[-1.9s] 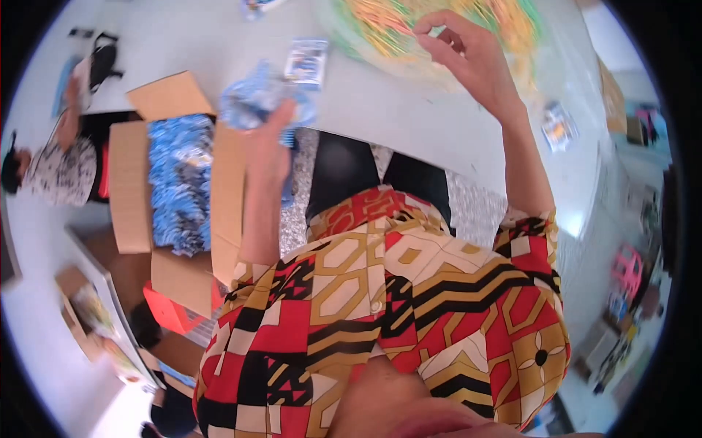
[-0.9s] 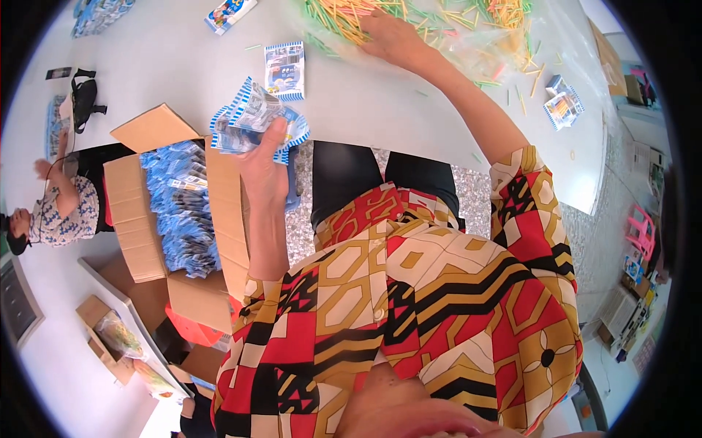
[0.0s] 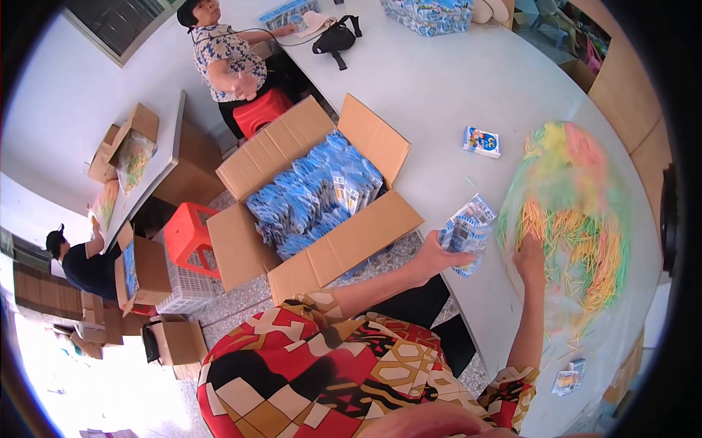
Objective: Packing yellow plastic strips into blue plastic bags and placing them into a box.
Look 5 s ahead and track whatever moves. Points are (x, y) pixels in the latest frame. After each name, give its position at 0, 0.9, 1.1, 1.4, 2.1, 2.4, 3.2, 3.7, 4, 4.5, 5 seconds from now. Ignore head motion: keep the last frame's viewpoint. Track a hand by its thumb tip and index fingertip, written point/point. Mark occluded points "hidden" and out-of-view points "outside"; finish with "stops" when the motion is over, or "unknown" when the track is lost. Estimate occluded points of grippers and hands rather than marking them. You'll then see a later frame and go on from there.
stack of blue striped plastic bags: (463, 239) (461, 243) (462, 248) (443, 238) (476, 264) (488, 266) (506, 271) (512, 262) (512, 257) (508, 251) (511, 258)
blue striped plastic bag: (472, 227) (470, 232) (471, 238) (455, 235) (489, 264) (500, 272) (515, 280) (521, 271) (521, 267) (519, 261) (522, 267)
bunch of yellow plastic strips: hidden hidden hidden hidden (539, 268) (560, 271) (546, 278) (542, 268) (545, 265) (549, 264) (550, 273)
left hand: (472, 260)/(473, 238) (469, 263)/(470, 241) (468, 268)/(469, 245) (453, 253)/(452, 228) (484, 279)/(489, 259) (495, 283)/(499, 270) (508, 287)/(511, 278) (517, 278)/(519, 269) (517, 272)/(520, 263) (515, 267)/(519, 256) (514, 273)/(517, 264)
right hand: (518, 250)/(522, 242) (529, 263)/(530, 256) (529, 269)/(529, 261) (524, 250)/(524, 229) (533, 265)/(536, 261) (554, 266)/(554, 269) (539, 279)/(540, 274) (551, 269)/(549, 265) (557, 267)/(558, 261) (565, 268)/(568, 260) (557, 273)/(558, 262)

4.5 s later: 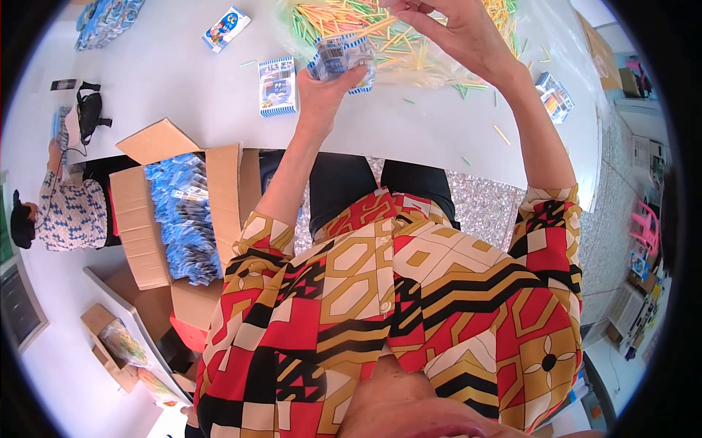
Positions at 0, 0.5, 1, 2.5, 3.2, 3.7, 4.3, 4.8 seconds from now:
stack of blue striped plastic bags: (336, 64) (348, 65) (346, 66) (330, 59) (284, 84) (302, 87) (312, 88) (316, 88)
blue striped plastic bag: (360, 58) (370, 59) (369, 60) (348, 51) (303, 73) (322, 77) (337, 78) (350, 74)
bunch of yellow plastic strips: (374, 27) (379, 36) (381, 28) (352, 33) (297, 53) (324, 57) (336, 62) (352, 76)
single yellow plastic strip: hidden hidden hidden (355, 124) (348, 127) (351, 27) (339, 56) hidden
left hand: (362, 68)/(355, 54) (369, 73)/(364, 62) (372, 74)/(367, 60) (354, 62)/(348, 55) (310, 80)/(298, 69) (326, 88)/(318, 74) (338, 90)/(328, 73) (343, 91)/(332, 70)
right hand: (401, 10)/outside (387, 25)/(372, 15) outside (376, 12)/(371, 2) (352, 124)/(347, 117) (361, 32)/(345, 10) (356, 44)/(339, 26) (366, 55)/(360, 50)

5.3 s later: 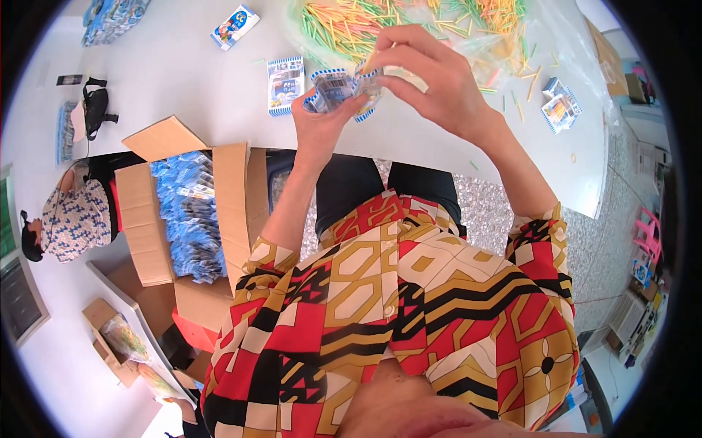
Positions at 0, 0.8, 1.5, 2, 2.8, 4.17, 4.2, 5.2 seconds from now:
stack of blue striped plastic bags: (333, 92) (334, 104) (336, 105) (329, 106) (338, 107) (351, 103) (353, 102) (344, 97)
blue striped plastic bag: (367, 88) (376, 100) (385, 98) (380, 99) (392, 103) (388, 103) (390, 102) (378, 94)
bunch of yellow plastic strips: hidden hidden (375, 98) (377, 104) (385, 109) (386, 102) (388, 103) hidden
bunch of yellow plastic strips: hidden hidden hidden (503, 19) (504, 19) (420, 49) (418, 55) (377, 75)
left hand: (361, 96)/(356, 84) (364, 112)/(352, 93) (365, 113)/(350, 91) (363, 112)/(348, 92) (371, 114)/(358, 93) (371, 110)/(368, 98) (371, 110)/(368, 97) (371, 103)/(366, 89)
right hand: (387, 77)/(377, 64) (383, 101)/(372, 91) (403, 72)/(397, 64) (500, 28)/(509, 29) (502, 24)/(508, 23) (416, 51)/(426, 50) (413, 56)/(422, 56) (397, 62)/(379, 45)

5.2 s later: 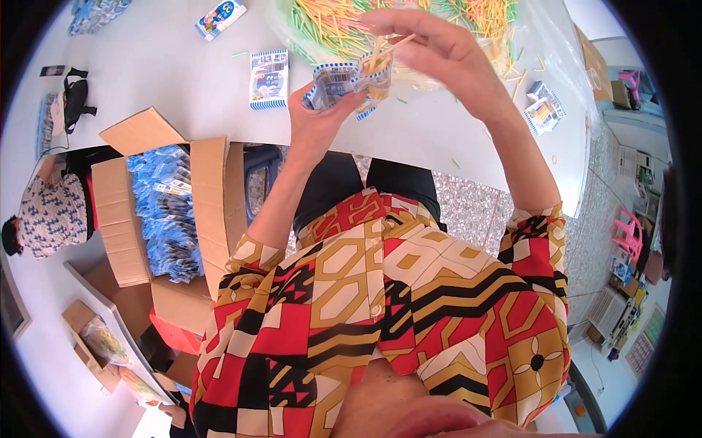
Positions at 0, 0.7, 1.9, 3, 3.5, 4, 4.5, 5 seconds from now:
stack of blue striped plastic bags: (333, 87) (332, 88) (321, 81) (327, 85) (320, 95) (319, 85) (315, 89) (320, 104)
blue striped plastic bag: (374, 79) (374, 80) (437, 106) (534, 111) stops
bunch of yellow plastic strips: (380, 55) (380, 64) (435, 110) (531, 111) stops
left hand: (362, 93)/(357, 79) (357, 94)/(354, 82) (330, 73)/(342, 69) (346, 88)/(338, 73) (329, 95)/(324, 79) (334, 92)/(324, 74) (334, 92)/(325, 74) (335, 111)/(327, 102)
right hand: (396, 48)/(377, 31) (405, 46)/(391, 32) (452, 97)/(446, 89) (402, 67)/(396, 54) (339, 69)/(344, 64) (350, 74)/(342, 46) (345, 80)/(335, 42) (342, 112)/(345, 103)

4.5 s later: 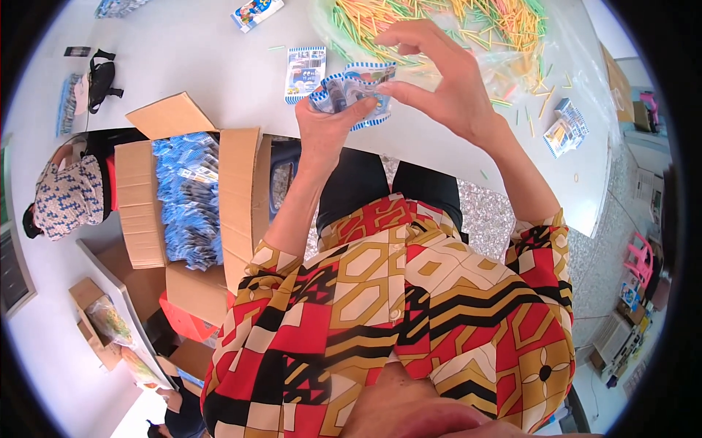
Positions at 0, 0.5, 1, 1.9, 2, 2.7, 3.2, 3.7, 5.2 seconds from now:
stack of blue striped plastic bags: (353, 93) (356, 107) (353, 114) (327, 110) (329, 109) (333, 110) (338, 110) (341, 109) (384, 85)
bunch of yellow and green plastic strips: hidden hidden hidden hidden hidden (357, 39) (363, 35) (408, 49) (458, 44)
left hand: (372, 98)/(363, 79) (370, 116)/(363, 106) (368, 121)/(358, 105) (344, 117)/(318, 90) (345, 117)/(319, 90) (350, 118)/(326, 87) (355, 118)/(335, 89) (355, 118)/(340, 91) (396, 95)/(389, 78)
right hand: (385, 88)/(378, 49) (378, 119)/(382, 110) (412, 52)/(414, 50) (360, 62)/(357, 56) (368, 48)/(370, 44) (358, 49)/(359, 47) (366, 48)/(368, 43) (396, 49)/(397, 44) (439, 48)/(440, 42)

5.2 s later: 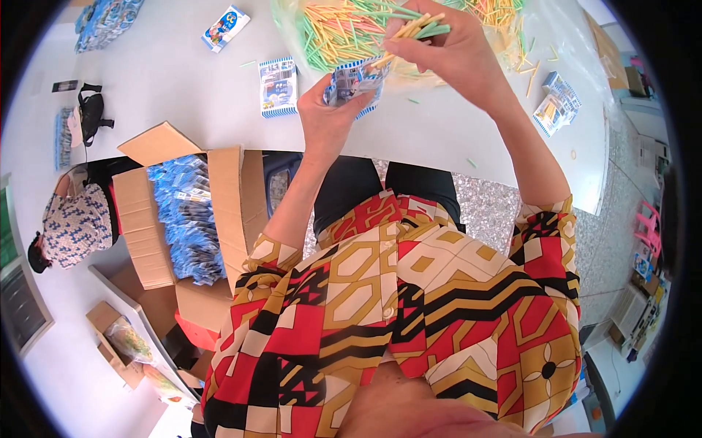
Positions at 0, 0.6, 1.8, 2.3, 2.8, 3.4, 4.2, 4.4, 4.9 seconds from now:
stack of blue striped plastic bags: (354, 85) (359, 80) (366, 73) (353, 76) (310, 74) (325, 81) (344, 93) stops
bunch of yellow and green plastic strips: (412, 31) (382, 46) (374, 55) (357, 58) (311, 46) (331, 57) (360, 70) (365, 77) (360, 70)
single green plastic strip: hidden hidden (363, 129) (363, 129) (363, 129) (360, 129) (396, 47) (374, 66) (375, 66)
left hand: (368, 93)/(359, 77) (374, 85)/(366, 69) (381, 83)/(370, 62) (371, 83)/(360, 60) (327, 81)/(315, 63) (340, 90)/(329, 73) (358, 99)/(351, 82) (365, 104)/(358, 88) (364, 103)/(357, 82)
right hand: (394, 40)/(396, 33) (375, 40)/(375, 35) (370, 21)/(360, 18) (384, 48)/(373, 44) (352, 106)/(354, 99) (367, 126)/(364, 118) (406, 46)/(401, 41) (381, 71)/(385, 66) (394, 57)/(385, 42)

